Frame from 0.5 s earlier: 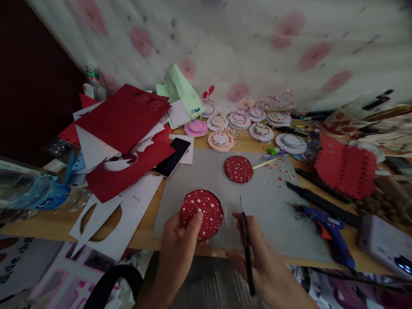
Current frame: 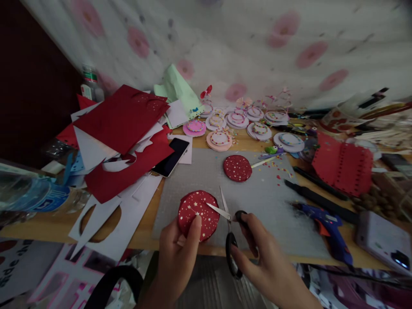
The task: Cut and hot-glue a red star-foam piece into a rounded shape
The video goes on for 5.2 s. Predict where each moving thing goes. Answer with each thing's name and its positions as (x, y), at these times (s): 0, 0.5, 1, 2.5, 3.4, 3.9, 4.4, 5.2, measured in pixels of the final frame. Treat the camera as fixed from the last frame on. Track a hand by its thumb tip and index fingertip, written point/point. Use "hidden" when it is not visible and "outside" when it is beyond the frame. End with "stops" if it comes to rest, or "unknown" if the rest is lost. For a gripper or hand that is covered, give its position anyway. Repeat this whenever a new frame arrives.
red star-patterned foam disc: (198, 215) (198, 217) (200, 218) (205, 223) (205, 231) (206, 239) (205, 250) (201, 273)
black-handled scissors: (230, 222) (234, 223) (235, 223) (243, 221) (244, 227) (240, 229) (237, 234) (235, 245)
left hand: (199, 216)/(202, 226) (199, 220)/(203, 225) (205, 221)/(208, 224) (209, 222)/(209, 237) (209, 234)/(206, 247) (210, 242)/(207, 254) (207, 252)/(202, 265) (195, 278)/(179, 278)
right hand: (233, 243)/(235, 220) (238, 246)/(240, 224) (240, 246)/(241, 225) (258, 236)/(255, 225) (258, 238)/(254, 229) (257, 239)/(251, 231) (256, 241)/(248, 233) (255, 251)/(247, 248)

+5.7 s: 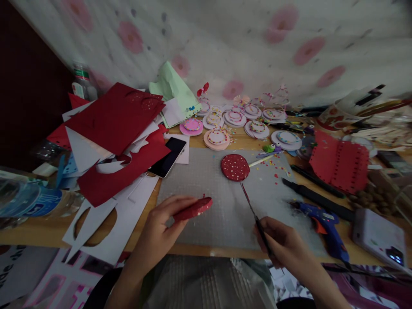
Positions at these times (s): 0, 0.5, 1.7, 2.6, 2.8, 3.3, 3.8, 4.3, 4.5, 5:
red star-patterned foam disc: (193, 209) (189, 207) (241, 301) (241, 265) (236, 249) (260, 220) (210, 167) (208, 169) (202, 163) (190, 164)
black-handled scissors: (256, 220) (235, 230) (231, 251) (254, 220) (256, 212) (297, 207) (235, 155) (237, 155) (240, 154) (218, 180)
left hand: (189, 212)/(197, 201) (170, 210)/(192, 191) (216, 235)/(218, 236) unknown
right hand: (253, 226)/(260, 241) (239, 238)/(227, 249) (246, 302)/(228, 289) (246, 245)/(239, 237) (243, 230)/(240, 226) (269, 213)/(271, 209) (220, 162)/(223, 162) (224, 157)/(223, 162) (228, 156)/(225, 164) (214, 188)/(224, 193)

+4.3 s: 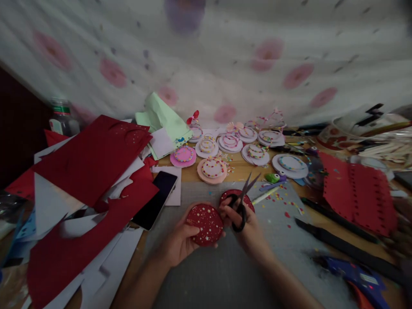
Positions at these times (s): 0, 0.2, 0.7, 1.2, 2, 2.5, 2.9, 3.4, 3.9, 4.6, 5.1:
red star-patterned foam disc: (205, 224) (196, 220) (182, 219) (182, 215) (185, 220) (186, 223) (188, 226) (188, 228) (189, 230) (189, 221) (191, 224)
black-handled scissors: (240, 201) (244, 201) (219, 232) (215, 232) (216, 230) (216, 231) (216, 229) (217, 229) (218, 228) (221, 225) (221, 225)
left hand: (201, 230)/(209, 204) (191, 224)/(201, 199) (181, 217)/(183, 199) (177, 213)/(179, 198) (182, 218)/(186, 206) (185, 222)/(187, 205) (186, 223)/(190, 207) (186, 225)/(188, 209) (186, 228)/(190, 211) (192, 212)/(193, 204) (194, 213)/(194, 205)
right hand: (224, 207)/(223, 208) (229, 207)/(226, 213) (215, 245)/(229, 254) (217, 244)/(228, 254) (220, 243)/(229, 252) (221, 245)/(230, 253) (221, 242)/(230, 249) (224, 243)/(230, 247) (227, 242)/(232, 247) (227, 236)/(233, 241) (227, 235)/(233, 241)

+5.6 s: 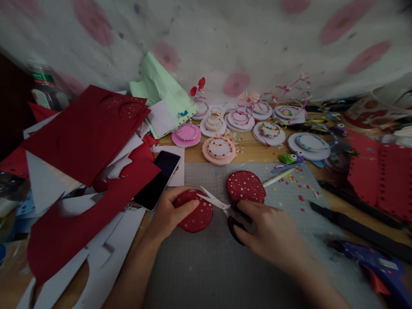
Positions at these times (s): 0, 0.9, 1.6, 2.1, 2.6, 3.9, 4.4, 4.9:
red star-patterned foam disc: (194, 211) (196, 217) (197, 218) (198, 219) (198, 223) (199, 226) (186, 206) (202, 208)
black-handled scissors: (227, 209) (226, 210) (225, 209) (225, 209) (224, 212) (226, 213) (236, 193) (258, 198)
left hand: (199, 200)/(199, 193) (202, 207)/(205, 200) (204, 208)/(207, 203) (205, 209)/(210, 204) (204, 215)/(209, 209) (208, 220)/(211, 212) (190, 194)/(192, 187) (183, 188)/(206, 179)
right hand: (236, 220)/(240, 222) (237, 220)/(240, 222) (235, 223)/(240, 224) (237, 221)/(241, 223) (235, 224)/(237, 221) (237, 226)/(239, 221) (236, 212)/(243, 213) (235, 209)/(239, 207)

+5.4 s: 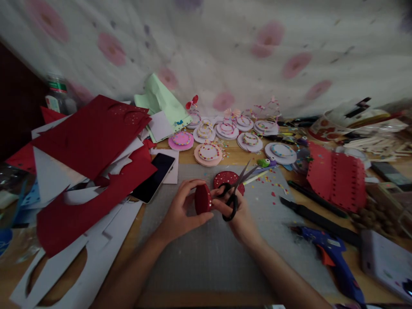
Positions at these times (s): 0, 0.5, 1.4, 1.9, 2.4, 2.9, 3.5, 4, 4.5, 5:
red star-patterned foam disc: (203, 199) (205, 202) (178, 192) (187, 205) (187, 206) (188, 207) (188, 207) (187, 207) (188, 199) (182, 196)
black-handled scissors: (234, 189) (232, 189) (217, 198) (216, 200) (214, 200) (213, 200) (214, 200) (216, 200) (222, 190) (214, 191)
left hand: (211, 214)/(206, 185) (214, 219)/(209, 192) (172, 176)/(193, 187) (187, 185)/(202, 208) (189, 186)/(203, 211) (190, 187)/(202, 214) (189, 187)/(203, 214) (189, 188)/(200, 215) (179, 189)/(205, 196) (172, 181)/(202, 194)
right hand: (212, 200)/(219, 193) (211, 203)/(216, 196) (222, 206)/(228, 209) (224, 208)/(226, 208) (223, 208)/(226, 207) (220, 208)/(224, 206) (224, 208)/(226, 207) (226, 205)/(229, 207) (221, 197)/(227, 193) (219, 201)/(223, 190)

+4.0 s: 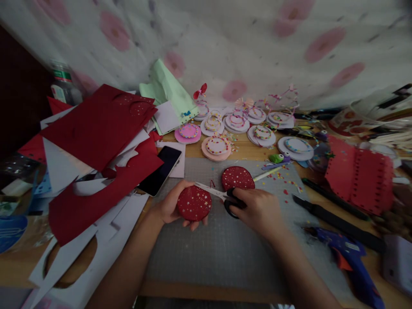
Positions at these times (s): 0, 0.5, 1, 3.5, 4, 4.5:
red star-patterned foam disc: (194, 203) (195, 196) (189, 192) (205, 258) (200, 266) outside
black-handled scissors: (223, 196) (231, 186) (222, 187) (210, 218) stops
blue hot glue gun: (341, 248) (341, 248) (341, 248) (351, 256) (397, 273) outside
left hand: (196, 183)/(208, 212) (186, 185)/(213, 193) (179, 175)/(211, 190) (191, 235)/(208, 230) (190, 258)/(212, 236) outside/(231, 270)
right hand: (234, 202)/(237, 204) (229, 193)/(236, 190) (227, 198)/(231, 186) (332, 259)/(350, 274) (349, 263)/(365, 275) (302, 284)/(326, 271)

